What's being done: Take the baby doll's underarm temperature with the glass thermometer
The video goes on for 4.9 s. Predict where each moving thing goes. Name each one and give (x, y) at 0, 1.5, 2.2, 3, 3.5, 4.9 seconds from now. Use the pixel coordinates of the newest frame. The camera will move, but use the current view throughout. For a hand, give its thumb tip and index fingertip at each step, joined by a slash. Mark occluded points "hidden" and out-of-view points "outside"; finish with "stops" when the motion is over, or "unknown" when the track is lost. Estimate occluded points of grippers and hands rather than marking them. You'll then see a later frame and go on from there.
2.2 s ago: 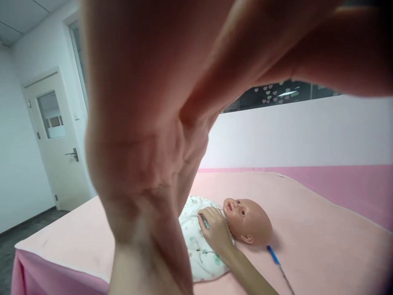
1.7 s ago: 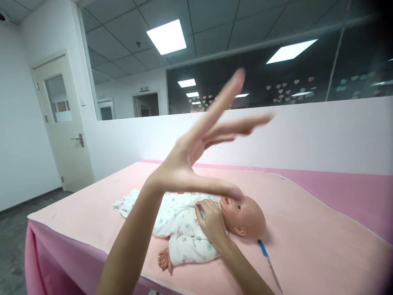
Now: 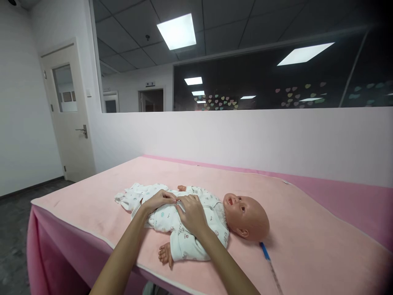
left hand: (177, 203)/(178, 205) (177, 203)/(178, 206) (173, 188)/(174, 191) (210, 210)/(212, 207) (201, 189)/(203, 190) (192, 176)/(194, 178)

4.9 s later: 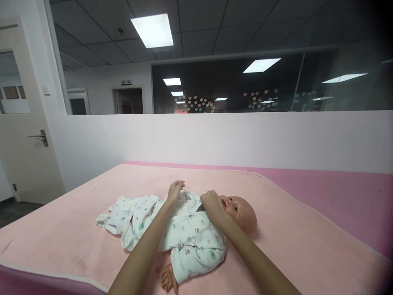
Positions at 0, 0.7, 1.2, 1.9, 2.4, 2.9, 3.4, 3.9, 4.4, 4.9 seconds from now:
left hand: (184, 184)/(186, 185) (197, 198)/(189, 201) (196, 200)/(188, 203) (192, 202)/(187, 199) stops
right hand: (205, 203)/(205, 208) (237, 192)/(233, 186) (240, 195)/(235, 192) (239, 196)/(232, 197) (240, 196)/(235, 199) (240, 195)/(235, 192) (240, 196)/(232, 198) (240, 196)/(234, 198) (240, 197)/(234, 196) (241, 196)/(236, 204)

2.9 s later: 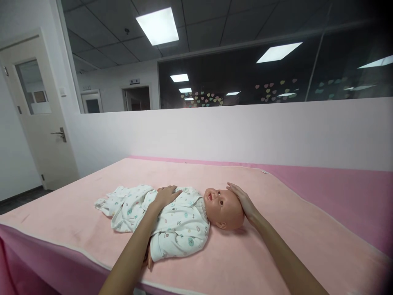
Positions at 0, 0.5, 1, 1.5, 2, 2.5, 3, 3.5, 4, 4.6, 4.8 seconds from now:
left hand: (181, 190)/(178, 189) (181, 190)/(179, 189) (181, 190)/(179, 189) (181, 190)/(178, 189) (181, 190)/(179, 189) (181, 190)/(178, 188) (181, 190)/(178, 188) (181, 190)/(179, 187) (191, 205)/(194, 196) (183, 187)/(186, 191) (184, 189)/(187, 186)
right hand: (229, 186)/(226, 183) (228, 187)/(222, 189) (228, 187)/(223, 188) (228, 187)/(223, 187) (228, 186)/(224, 195) (228, 187)/(224, 185) (228, 187)/(222, 193) (228, 187)/(224, 189) (229, 187)/(225, 189) (192, 191)/(191, 191) (196, 193)/(194, 194)

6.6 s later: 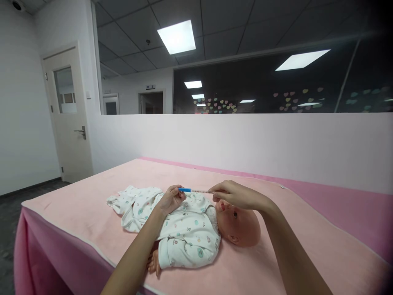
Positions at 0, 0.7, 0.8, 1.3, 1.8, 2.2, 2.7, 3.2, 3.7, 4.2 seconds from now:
right hand: (217, 196)/(217, 204) (216, 195)/(207, 196) (216, 195)/(207, 197) (215, 195)/(208, 195) (216, 194)/(207, 191) (216, 193)/(208, 190) (215, 191)/(215, 197) stops

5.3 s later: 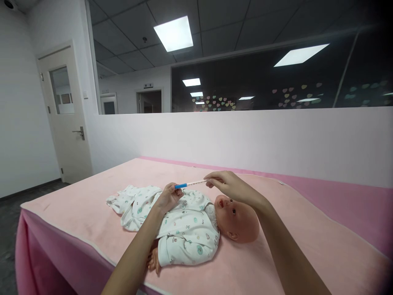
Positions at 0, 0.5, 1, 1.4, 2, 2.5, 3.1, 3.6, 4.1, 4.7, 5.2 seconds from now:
glass thermometer with blue cap: (191, 184) (254, 232) (251, 250) (249, 263) stops
left hand: (174, 185)/(175, 187) (193, 197)/(198, 198) (200, 211)/(205, 207) (199, 207)/(203, 203) (197, 208)/(204, 207) (199, 208)/(205, 205) (200, 208)/(203, 206) (199, 208)/(204, 206) (198, 204)/(201, 203) (184, 207)/(189, 206) (182, 216)/(187, 210)
right hand: (212, 180)/(204, 183) (286, 259)/(274, 244) unknown

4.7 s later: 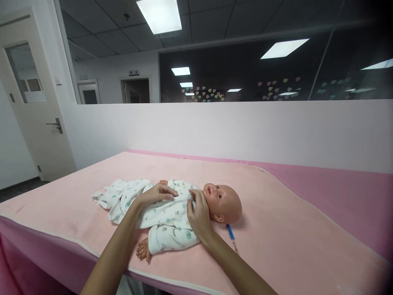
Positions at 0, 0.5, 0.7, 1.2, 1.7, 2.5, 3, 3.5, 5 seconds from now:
left hand: (174, 197)/(178, 196) (172, 206)/(177, 200) (172, 206)/(177, 199) (172, 204)/(174, 200) (172, 203)/(171, 197) (172, 202)/(171, 196) (169, 201)/(171, 197) (169, 202)/(170, 196) (156, 210)/(160, 202)
right hand: (191, 200)/(188, 192) (180, 197)/(179, 200) (181, 197)/(180, 200) (182, 197)/(181, 201) (182, 198)/(182, 201) (181, 199)/(181, 202) (177, 198)/(171, 195) (176, 199)/(168, 194) (164, 197)/(163, 200)

